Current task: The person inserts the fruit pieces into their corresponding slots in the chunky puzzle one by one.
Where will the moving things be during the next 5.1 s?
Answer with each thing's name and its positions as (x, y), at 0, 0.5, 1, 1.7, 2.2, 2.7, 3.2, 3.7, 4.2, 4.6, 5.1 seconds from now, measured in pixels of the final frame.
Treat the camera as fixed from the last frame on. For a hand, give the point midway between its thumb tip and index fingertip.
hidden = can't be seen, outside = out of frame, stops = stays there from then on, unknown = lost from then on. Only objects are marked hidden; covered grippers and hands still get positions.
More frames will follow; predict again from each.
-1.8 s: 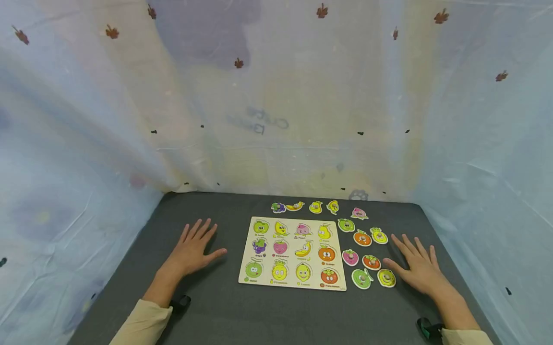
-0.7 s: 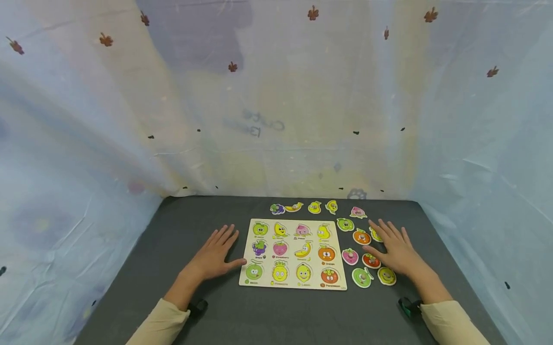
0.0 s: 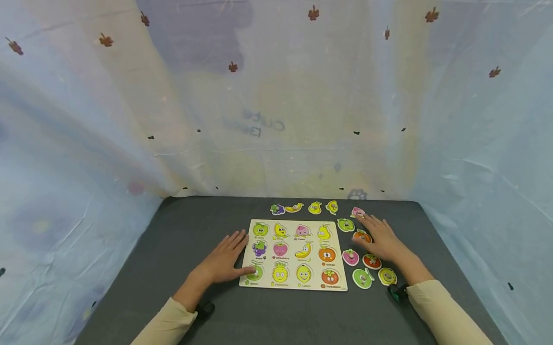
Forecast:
green apple puzzle piece: (346, 225) (346, 225) (346, 225) (345, 225) (345, 225) (340, 223) (325, 222) (312, 224) (298, 225) (287, 227) (276, 228)
right hand: (352, 228) (347, 223) (344, 223) (343, 223) (343, 225) (337, 223) (322, 223) (309, 225) (295, 226) (284, 227) (273, 229)

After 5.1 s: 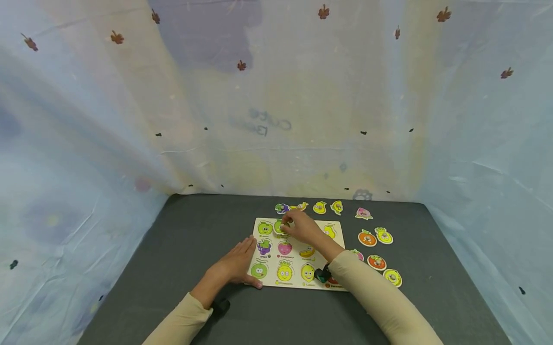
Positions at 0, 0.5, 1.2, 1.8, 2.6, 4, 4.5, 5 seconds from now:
green apple puzzle piece: (281, 227) (271, 227) (266, 226) stops
right hand: (278, 228) (268, 227) (264, 227) (262, 227) (263, 228) (298, 220) (314, 211) (326, 208)

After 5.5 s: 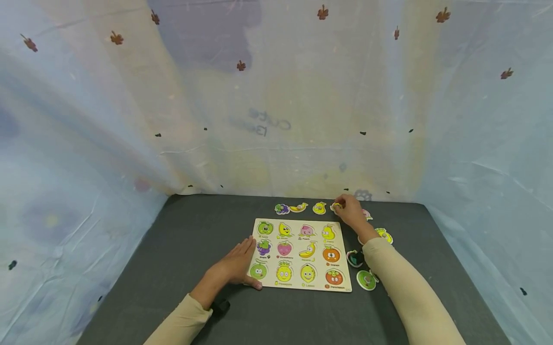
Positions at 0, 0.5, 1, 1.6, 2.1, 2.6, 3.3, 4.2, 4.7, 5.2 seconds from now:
yellow mango puzzle piece: (336, 207) (336, 207) (336, 207) (336, 209) (327, 211) (314, 213) (300, 219) (289, 224) (286, 228) (285, 228)
right hand: (332, 205) (334, 206) (335, 207) (334, 208) (322, 209) (311, 213) (297, 220) (284, 225) (281, 228) (280, 229)

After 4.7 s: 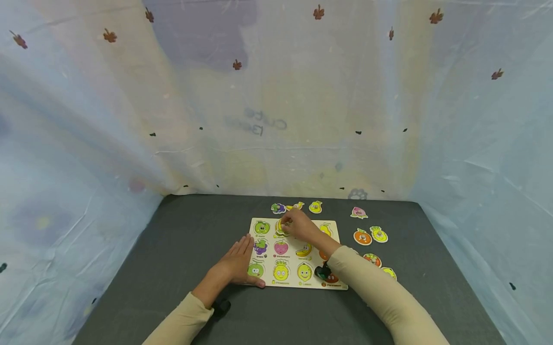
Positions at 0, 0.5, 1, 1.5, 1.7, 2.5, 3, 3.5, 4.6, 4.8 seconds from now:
right hand: (277, 227) (277, 228) (276, 229) (276, 230) (276, 230) (290, 225) (305, 223) (319, 219) (350, 209) (354, 209)

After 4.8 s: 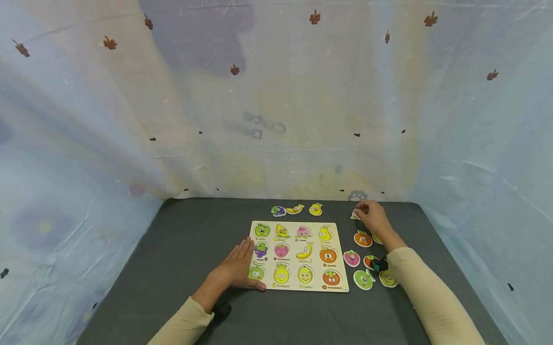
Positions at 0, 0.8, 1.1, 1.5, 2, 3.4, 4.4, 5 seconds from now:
pink peach puzzle piece: (359, 215) (358, 215) (358, 214) (356, 215) (347, 214) (317, 220) (306, 228) (304, 230)
right hand: (354, 211) (357, 213) (357, 215) (355, 215) (346, 213) (315, 221) (302, 229) (300, 232)

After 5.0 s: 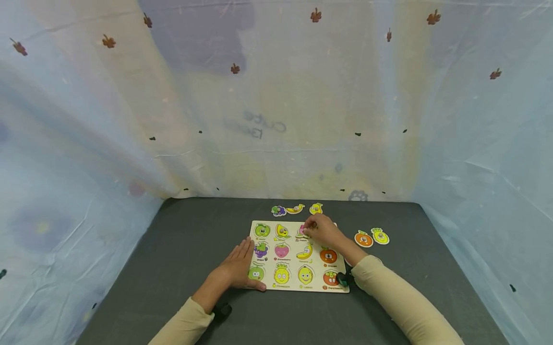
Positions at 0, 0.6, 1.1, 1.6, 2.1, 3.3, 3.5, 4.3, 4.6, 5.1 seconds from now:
right hand: (300, 232) (300, 232) (300, 233) (300, 233) (301, 231) (315, 209) stops

